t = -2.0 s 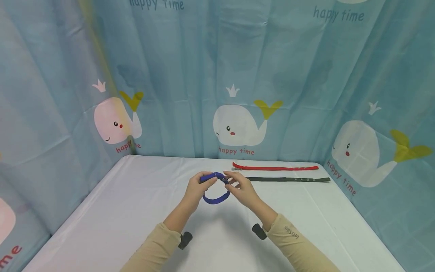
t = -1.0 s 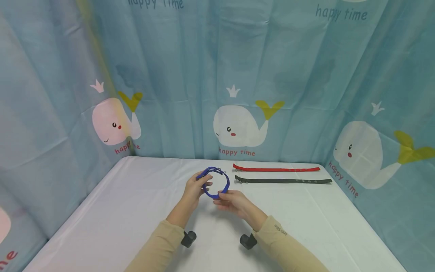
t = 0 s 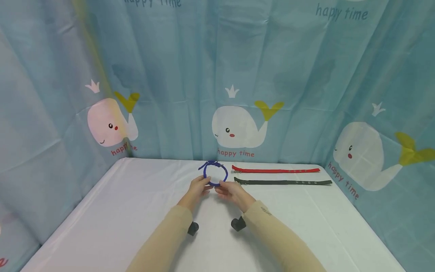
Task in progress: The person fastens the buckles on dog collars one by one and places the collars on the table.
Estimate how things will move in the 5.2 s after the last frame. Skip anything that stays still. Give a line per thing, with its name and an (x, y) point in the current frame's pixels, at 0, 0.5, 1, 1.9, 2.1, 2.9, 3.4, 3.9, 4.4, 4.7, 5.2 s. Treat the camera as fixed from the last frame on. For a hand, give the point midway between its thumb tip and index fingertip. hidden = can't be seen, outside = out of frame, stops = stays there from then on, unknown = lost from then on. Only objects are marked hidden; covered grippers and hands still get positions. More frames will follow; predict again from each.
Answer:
left hand: (204, 178) (205, 179) (202, 180) (199, 181) (199, 181) (204, 183) (210, 184) (217, 184) (222, 184) (226, 184) (231, 185)
right hand: (215, 184) (216, 181) (214, 180) (217, 181) (220, 179) (252, 176) (272, 179) (287, 182) (301, 186) (309, 189) (321, 190)

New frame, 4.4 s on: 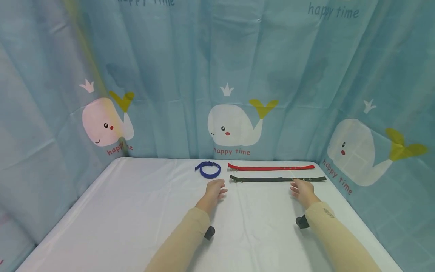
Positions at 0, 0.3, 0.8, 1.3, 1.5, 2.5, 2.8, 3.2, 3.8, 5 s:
dark green dog collar: (278, 180) (278, 180) (278, 180) (278, 180) (278, 180) (280, 180) (279, 182) (272, 185) (265, 188) (248, 193)
left hand: (218, 182) (222, 182) (227, 183) (226, 180) (228, 179) (233, 182) (233, 178) (225, 173) (216, 175) (198, 177)
right hand: (295, 183) (303, 186) (316, 186) (327, 182) (327, 180) (324, 175) (320, 172) (315, 170) (309, 174) (290, 174)

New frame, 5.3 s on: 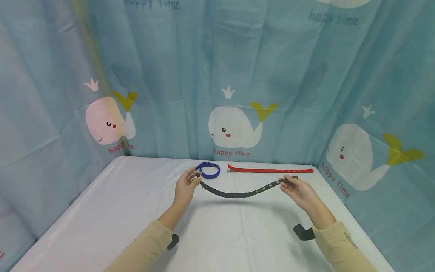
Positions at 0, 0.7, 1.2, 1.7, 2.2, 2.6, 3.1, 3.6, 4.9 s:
dark green dog collar: (243, 195) (238, 195) (236, 198) (233, 201) (231, 206) (228, 206) (227, 207) (227, 211) (227, 213)
left hand: (193, 173) (192, 171) (189, 171) (191, 175) (193, 177) (195, 179) (199, 180) (203, 182) (209, 185)
right hand: (283, 177) (275, 177) (272, 177) (268, 176) (261, 174) (253, 174) (245, 176) (238, 181) (229, 188)

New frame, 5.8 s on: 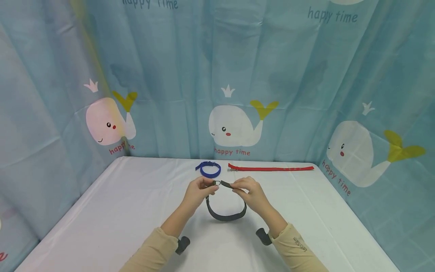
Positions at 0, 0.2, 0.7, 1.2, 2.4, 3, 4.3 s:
dark green dog collar: (226, 210) (226, 209) (225, 208) (224, 205) (223, 202) (221, 206) (225, 204)
left hand: (212, 186) (212, 186) (215, 188) (217, 185) (219, 182) (227, 194) (231, 199)
right hand: (227, 190) (227, 191) (225, 190) (224, 188) (227, 183) (220, 187) (218, 179)

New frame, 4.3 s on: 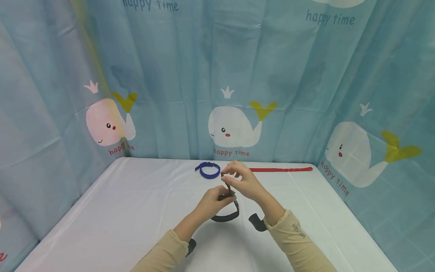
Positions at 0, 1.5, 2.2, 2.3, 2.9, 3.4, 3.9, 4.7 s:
dark green dog collar: (225, 204) (219, 197) (219, 193) (219, 193) (216, 197) (216, 198) (214, 199) (219, 203)
left hand: (231, 199) (220, 194) (218, 193) (219, 193) (217, 193) (217, 191) (218, 188) (222, 198)
right hand: (218, 179) (231, 181) (228, 194) (227, 194) (226, 194) (227, 189) (226, 187) (217, 192)

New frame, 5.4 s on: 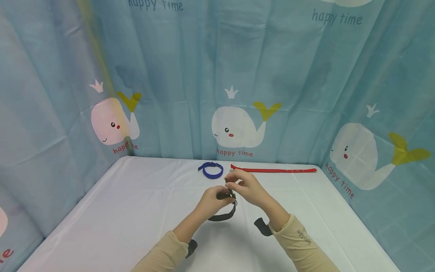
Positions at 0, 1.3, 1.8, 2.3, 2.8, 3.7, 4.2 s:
left hand: (229, 198) (223, 194) (220, 193) (216, 188) stops

